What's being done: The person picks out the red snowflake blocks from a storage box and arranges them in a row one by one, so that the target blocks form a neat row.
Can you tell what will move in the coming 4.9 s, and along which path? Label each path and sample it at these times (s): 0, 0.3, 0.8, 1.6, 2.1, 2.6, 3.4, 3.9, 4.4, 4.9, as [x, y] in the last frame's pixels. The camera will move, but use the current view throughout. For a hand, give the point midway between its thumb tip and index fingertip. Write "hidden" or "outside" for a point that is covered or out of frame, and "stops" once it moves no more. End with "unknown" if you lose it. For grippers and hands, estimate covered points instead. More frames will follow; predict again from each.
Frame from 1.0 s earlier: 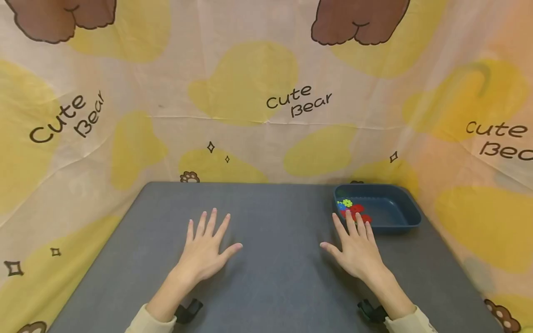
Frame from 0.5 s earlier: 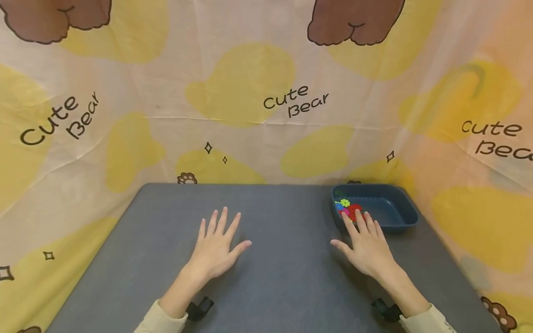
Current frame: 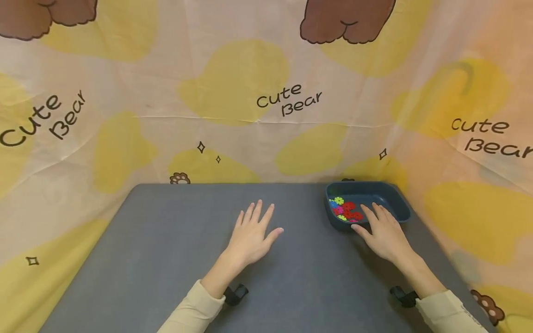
blue plastic storage box: [367, 203] [367, 203] [367, 203] [368, 206] [362, 206] [346, 207] [315, 209] [293, 213] [275, 217] [263, 227]
left hand: [274, 218] [294, 211] [316, 205] [333, 207] [327, 206] [311, 205] [277, 210] [251, 214] [232, 221] [220, 229]
right hand: [356, 216] [375, 208] [396, 203] [401, 212] [396, 213] [381, 212] [351, 213] [329, 216] [311, 218] [299, 226]

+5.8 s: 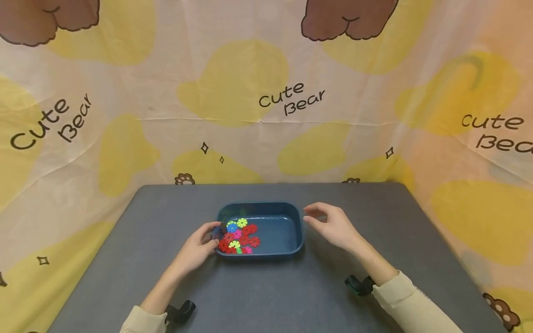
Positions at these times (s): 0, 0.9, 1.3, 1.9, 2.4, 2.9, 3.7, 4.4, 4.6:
red snowflake block: [255, 241] [255, 241] [255, 241] [252, 241] [254, 244] [254, 238] [273, 221] [306, 209] [306, 213]
right hand: [299, 216] [255, 228] [248, 237] [247, 242] [249, 244] [248, 240] [270, 224] [301, 209] [302, 214]

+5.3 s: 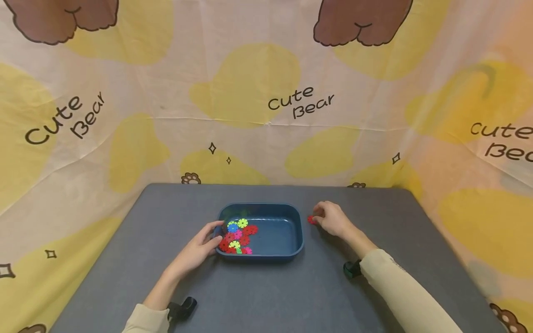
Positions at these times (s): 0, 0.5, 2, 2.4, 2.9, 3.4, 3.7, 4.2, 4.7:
red snowflake block: [253, 229] [253, 229] [253, 229] [248, 231] [249, 231] [250, 229] [252, 231] [267, 228] [290, 220]
right hand: [310, 216] [303, 207] [243, 228] [242, 231] [243, 233] [244, 230] [245, 233] [262, 231] [286, 223]

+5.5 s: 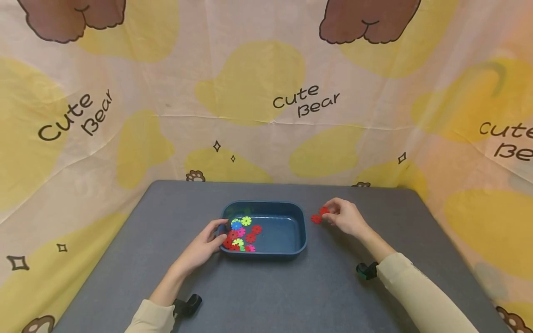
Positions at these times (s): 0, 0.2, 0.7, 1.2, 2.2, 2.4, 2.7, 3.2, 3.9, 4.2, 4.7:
right hand: [321, 213] [323, 216] [324, 218] [322, 208] [283, 211] [275, 215] [264, 219] [253, 224] [251, 231] stops

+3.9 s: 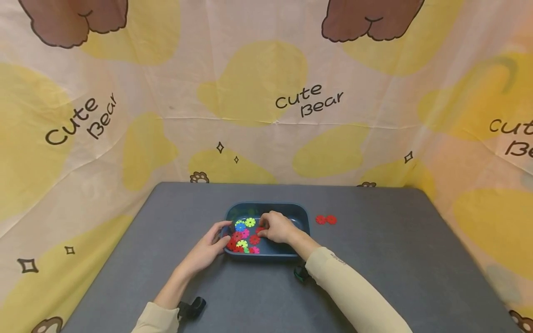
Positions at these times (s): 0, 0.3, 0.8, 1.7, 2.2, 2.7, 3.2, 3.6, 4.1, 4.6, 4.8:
red snowflake block: [261, 230] [262, 231] [264, 230] [291, 219] [330, 211] [343, 214] [341, 217] stops
right hand: [255, 231] [256, 232] [258, 232] [286, 220] [325, 213] [338, 215] [337, 217] [338, 213] [321, 207] [298, 213] [287, 218]

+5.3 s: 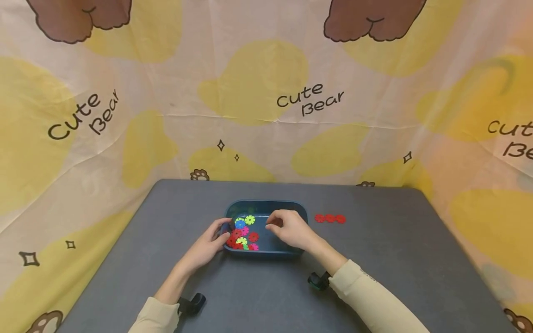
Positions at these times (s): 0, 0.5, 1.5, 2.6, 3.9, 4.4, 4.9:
red snowflake block: [254, 237] [254, 237] [255, 237] [283, 226] [347, 210] [351, 215] [351, 219]
right hand: [263, 228] [249, 234] [249, 238] [279, 226] [344, 211] [348, 216] [350, 217]

